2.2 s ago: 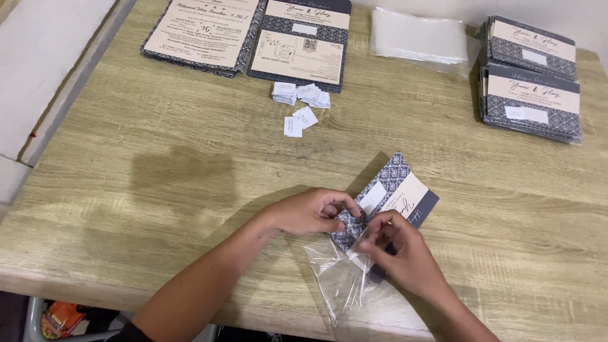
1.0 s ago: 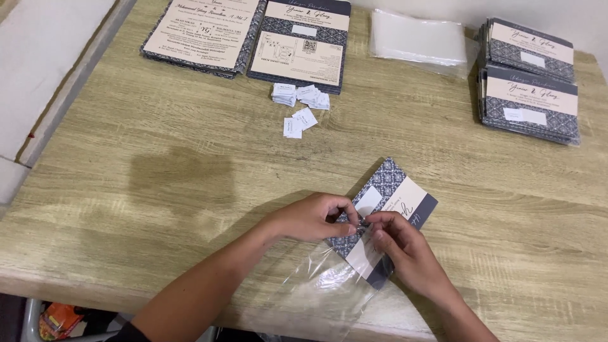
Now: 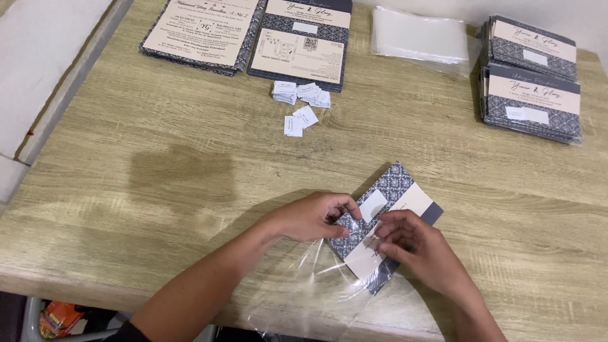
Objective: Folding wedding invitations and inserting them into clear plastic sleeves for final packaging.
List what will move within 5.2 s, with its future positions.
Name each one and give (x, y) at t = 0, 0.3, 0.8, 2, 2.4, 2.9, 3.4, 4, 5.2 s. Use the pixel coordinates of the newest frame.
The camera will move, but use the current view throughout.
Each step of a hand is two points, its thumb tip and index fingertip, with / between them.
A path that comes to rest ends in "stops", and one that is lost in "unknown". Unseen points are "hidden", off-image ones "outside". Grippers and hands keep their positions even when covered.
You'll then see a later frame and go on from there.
folded navy and cream wedding invitation: (385, 226) (386, 224) (382, 218) (384, 218) (374, 219) (372, 225) (374, 222) (385, 239) (387, 241)
clear plastic sleeve: (321, 288) (323, 287) (328, 280) (325, 281) (325, 279) (328, 278) (333, 279) stops
left hand: (350, 234)/(360, 221) (350, 233)/(364, 213) (348, 228)/(362, 209) (355, 223)/(362, 208) (356, 222)/(360, 185) (358, 229)/(371, 213) (354, 222)/(355, 209) (361, 242)/(360, 225) (365, 234)/(368, 203)
right hand: (380, 250)/(378, 222) (383, 242)/(381, 220) (392, 248)/(385, 220) (388, 244)/(389, 243) (388, 244)/(387, 240) (391, 248)/(387, 238) (394, 237)/(394, 228) (378, 235)/(377, 234) (382, 237)/(380, 214)

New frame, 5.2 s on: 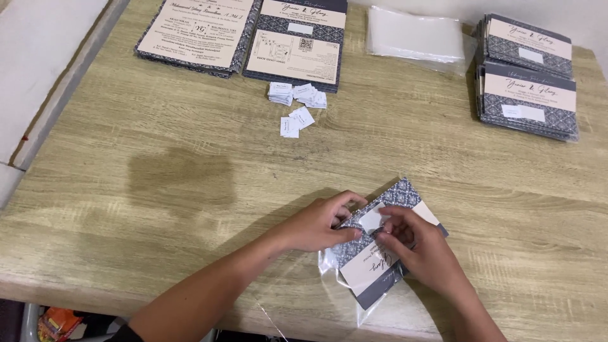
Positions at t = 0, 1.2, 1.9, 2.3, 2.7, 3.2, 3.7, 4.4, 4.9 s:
folded navy and cream wedding invitation: (385, 241) (327, 282) (401, 198) (392, 177) (388, 182) (383, 181) stops
clear plastic sleeve: (333, 280) (330, 278) (404, 198) (392, 180) (388, 183) (383, 182) stops
left hand: (362, 235)/(366, 204) (361, 231)/(364, 201) (355, 199)/(353, 160) (342, 201)/(355, 186) (359, 236)/(365, 215) (357, 239)/(359, 233) (351, 229)/(371, 228) (352, 230)/(373, 238) (351, 230)/(373, 226)
right hand: (380, 237)/(378, 214) (382, 244)/(378, 213) (446, 218)/(450, 213) (420, 222)/(417, 218) (404, 228)/(391, 215) (382, 243)/(383, 218) (394, 224)/(390, 212) (396, 222)/(392, 206) (370, 268)/(376, 237)

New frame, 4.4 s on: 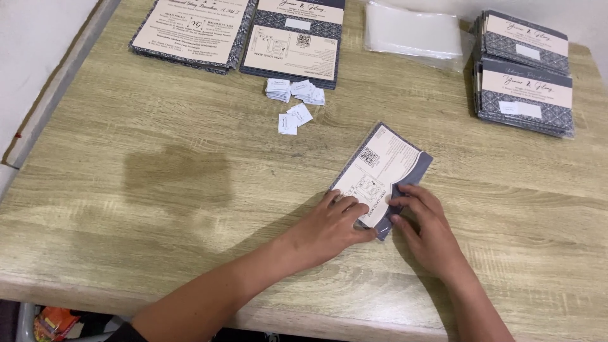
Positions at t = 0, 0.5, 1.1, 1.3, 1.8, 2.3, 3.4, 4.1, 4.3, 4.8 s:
folded navy and cream wedding invitation: (381, 181) (379, 181) (378, 183) (377, 183) (375, 182) (364, 186) (384, 178) (383, 184) (386, 186) (379, 197)
clear plastic sleeve: (381, 181) (379, 181) (378, 183) (377, 183) (375, 182) (364, 186) (384, 178) (383, 184) (386, 186) (379, 197)
left hand: (351, 227)/(372, 234) (350, 226)/(372, 223) (344, 211)/(353, 196) (344, 212)/(343, 181) (338, 204)/(334, 173) (326, 204)/(327, 181) (359, 206)/(364, 207) (327, 174)/(319, 172) (330, 172)/(323, 169) (322, 151)/(325, 164)
right hand: (394, 218)/(390, 203) (369, 264)/(375, 233) (384, 235)/(386, 226) (386, 235)/(388, 220) (374, 242)/(359, 219) (399, 255)/(381, 238) (419, 223)/(426, 201) (408, 205)/(412, 195) (408, 207)/(413, 194) (401, 212)/(403, 198)

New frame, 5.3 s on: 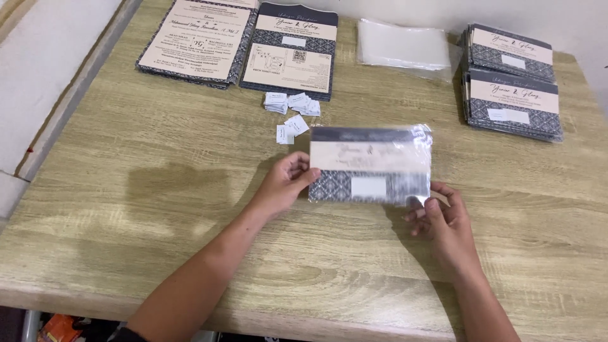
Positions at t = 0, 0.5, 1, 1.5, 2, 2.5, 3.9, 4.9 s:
folded navy and cream wedding invitation: (371, 165) (457, 147) (524, 107) (512, 100) stops
clear plastic sleeve: (371, 165) (457, 147) (524, 107) (512, 100) stops
unfolded navy and cream wedding invitation: (291, 51) (291, 51) (291, 51) (291, 51) (291, 51) (291, 51) (340, 16) (321, 243)
left hand: (318, 177)/(317, 169) (335, 194)/(334, 180) (333, 192)/(335, 181) (330, 192)/(333, 181) (279, 155)/(278, 151) (272, 164)/(262, 164) (268, 146)/(267, 149) (291, 192)/(293, 159)
right hand: (432, 200)/(430, 186) (499, 162)/(499, 162) (561, 124)/(580, 123) (515, 112)/(533, 110) (372, 174)/(375, 153) (363, 153)/(365, 140) (391, 64)/(401, 58) (403, 210)/(393, 207)

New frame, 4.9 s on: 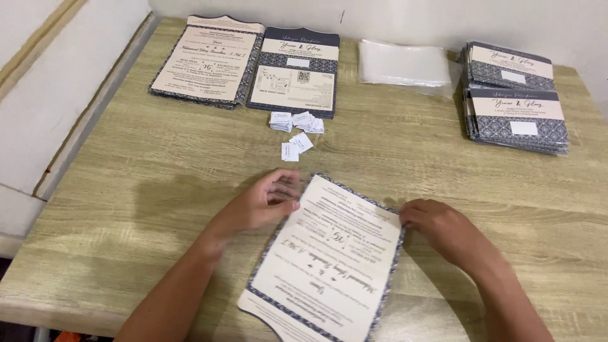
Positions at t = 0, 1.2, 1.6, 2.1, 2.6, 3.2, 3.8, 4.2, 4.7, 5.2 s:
unfolded navy and cream wedding invitation: (328, 261) (375, 239) (356, 257) (305, 254) (290, 251) stops
clear plastic sleeve: hidden hidden hidden hidden (404, 62) (403, 66) (400, 246) (366, 263) (364, 237) (424, 194)
left hand: (298, 211)/(299, 178) (307, 219)/(310, 200) (307, 213)/(306, 194) (294, 246)/(296, 195) (280, 242)/(283, 190) (282, 244)/(283, 191) (305, 222)/(314, 174) (312, 224)/(321, 198) (303, 219)/(307, 189) (306, 212)/(306, 200)
right hand: (408, 227)/(399, 223) (416, 253)/(417, 218) (379, 265)/(373, 229) (372, 230)/(370, 208) (415, 97)/(418, 75) (421, 79)/(419, 80) (415, 210)/(401, 206) (384, 248)/(373, 217) (402, 224)/(392, 209) (443, 204)/(442, 200)

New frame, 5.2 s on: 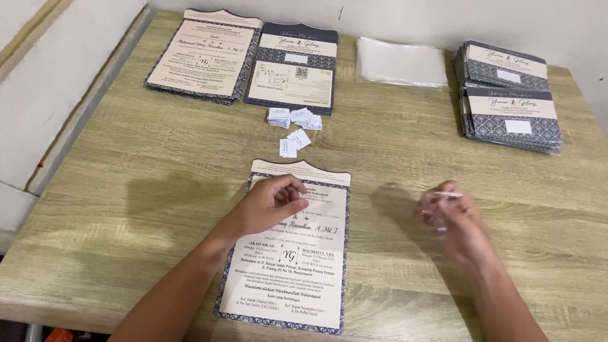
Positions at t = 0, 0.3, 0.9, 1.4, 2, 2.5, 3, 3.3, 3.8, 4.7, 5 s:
clear plastic sleeve: (423, 190) (455, 202) (387, 226) (384, 241) (351, 256) (353, 267) (346, 270) (346, 268) (345, 268) (337, 270) (335, 268)
left hand: (306, 206)/(306, 195) (303, 205)/(303, 201) (329, 249)/(328, 235) (327, 253)/(331, 237) (326, 240)/(330, 217) (336, 271)/(346, 254) (334, 267)/(344, 254) (328, 264)/(341, 254) (326, 261)/(341, 253) (326, 293)/(348, 257) (337, 295)/(351, 258)
right hand: (441, 201)/(440, 196) (466, 207)/(481, 213) (378, 235)/(368, 226) (381, 234)/(373, 213) (361, 265)/(356, 251) (374, 226)/(373, 218) (384, 220)/(384, 219) (388, 221)/(390, 217) (389, 217)/(391, 215) (383, 224)/(383, 220) (371, 239)/(374, 224)

